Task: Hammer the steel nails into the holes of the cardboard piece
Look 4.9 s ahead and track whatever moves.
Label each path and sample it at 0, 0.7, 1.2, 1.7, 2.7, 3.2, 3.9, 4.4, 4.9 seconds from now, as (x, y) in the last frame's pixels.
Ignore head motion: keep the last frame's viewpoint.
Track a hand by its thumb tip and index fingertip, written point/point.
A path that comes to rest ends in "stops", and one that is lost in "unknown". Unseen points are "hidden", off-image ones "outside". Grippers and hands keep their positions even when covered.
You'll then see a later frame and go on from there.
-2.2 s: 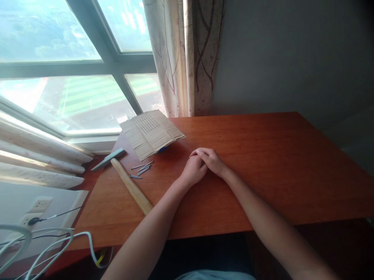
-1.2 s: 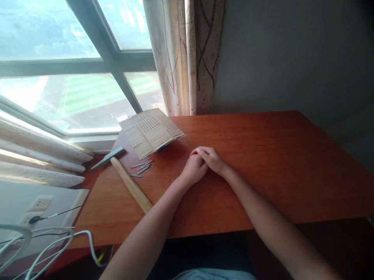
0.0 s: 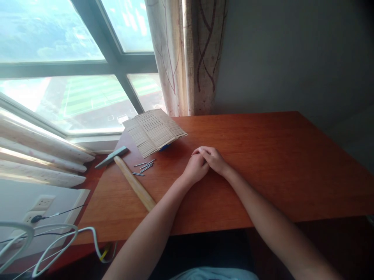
wooden-handled hammer: (129, 176) (129, 176) (129, 176) (129, 176) (129, 176) (130, 177) (119, 178) (188, 149) (248, 151)
left hand: (208, 162)/(212, 162) (207, 163)/(213, 162) (208, 163)/(213, 163) (208, 163)/(213, 162) (208, 178)/(209, 178) (150, 187)/(132, 191) (132, 191)/(128, 181) (198, 189)/(192, 175) (236, 179)/(233, 174)
right hand: (199, 149)/(192, 155) (200, 149)/(193, 156) (200, 150)/(193, 157) (200, 149)/(194, 157) (203, 150)/(202, 142) (197, 153)/(203, 140) unknown

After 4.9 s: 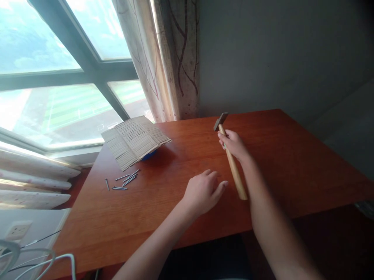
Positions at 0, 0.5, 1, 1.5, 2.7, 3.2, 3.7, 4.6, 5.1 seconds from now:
perforated cardboard piece: (134, 141) (134, 141) (134, 141) (134, 141) (143, 141) (188, 160) stops
left hand: (223, 184)/(220, 179) (200, 177)/(203, 175) (200, 179)/(203, 179) (200, 179)/(204, 179) (146, 140)/(144, 134) (185, 160)/(187, 150) (181, 160)/(187, 153) (155, 150)/(158, 144) (153, 158)/(155, 154)
right hand: (216, 133)/(219, 138) (216, 137)/(221, 142) (216, 139)/(218, 142) (216, 140)/(219, 143) (234, 124)/(237, 121) (202, 148)/(198, 140) (190, 160)/(184, 149) (223, 131)/(224, 133) (217, 140)/(217, 141)

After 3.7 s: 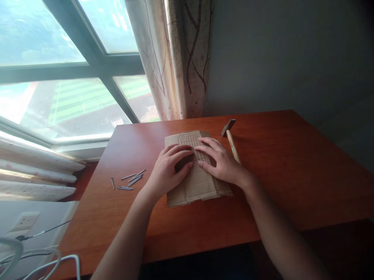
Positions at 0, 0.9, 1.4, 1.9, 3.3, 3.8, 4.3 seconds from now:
steel nail: (113, 183) (113, 183) (113, 183) (113, 183) hidden hidden (123, 172)
left hand: (191, 162)/(196, 155) (163, 150)/(166, 144) (160, 159)/(162, 154) (110, 186)/(106, 185) (130, 173)/(131, 173) (125, 183)/(124, 185) (116, 176)/(118, 174)
right hand: (200, 163)/(193, 150) (234, 132)/(235, 135) (226, 141)/(226, 142) stops

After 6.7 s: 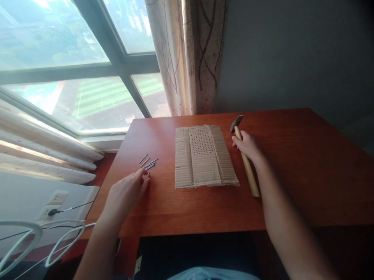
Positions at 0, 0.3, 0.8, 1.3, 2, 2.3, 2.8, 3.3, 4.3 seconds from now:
left hand: (147, 178)/(146, 178) (146, 179)/(149, 178) (151, 174)/(149, 178) (150, 165)/(146, 157) (149, 164)/(152, 161) (149, 164)/(152, 161) (147, 165)/(150, 161) (162, 157)/(159, 150) (156, 154)/(155, 148)

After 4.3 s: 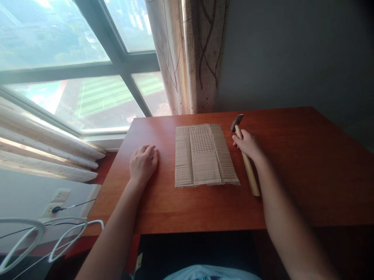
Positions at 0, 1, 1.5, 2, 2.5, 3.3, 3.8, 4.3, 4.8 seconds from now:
steel nail: hidden hidden hidden hidden hidden hidden hidden (157, 165) (203, 151)
left hand: (157, 152)/(156, 147) (149, 156)/(149, 156) (151, 156)/(150, 158) (149, 166)/(149, 161) (152, 162)/(152, 158) (154, 161)/(154, 162) (156, 161)/(155, 163) (157, 166)/(156, 167) (202, 154)/(201, 154)

